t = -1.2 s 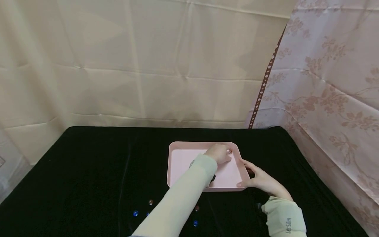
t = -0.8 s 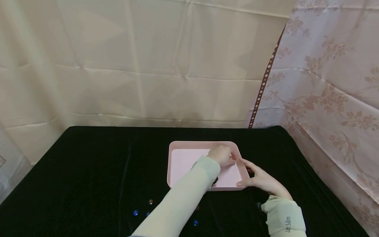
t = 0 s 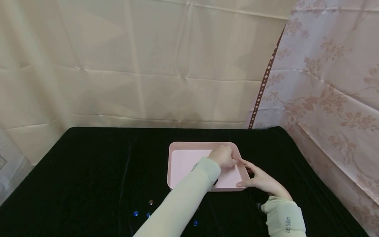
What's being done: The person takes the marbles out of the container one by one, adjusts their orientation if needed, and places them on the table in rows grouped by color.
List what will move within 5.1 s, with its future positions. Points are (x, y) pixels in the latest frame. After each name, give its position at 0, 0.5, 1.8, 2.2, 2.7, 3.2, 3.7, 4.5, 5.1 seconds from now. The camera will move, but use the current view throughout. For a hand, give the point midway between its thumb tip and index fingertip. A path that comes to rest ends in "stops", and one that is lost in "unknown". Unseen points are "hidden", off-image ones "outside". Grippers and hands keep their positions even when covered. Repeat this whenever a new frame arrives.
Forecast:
amber glass marble: hidden hidden (226, 153) (215, 158) (197, 164) (179, 173) (165, 182) (144, 194) (140, 198)
left hand: (235, 164) (238, 157) (228, 156) (217, 161) (199, 167) (181, 176) (167, 185) (147, 196) (143, 201)

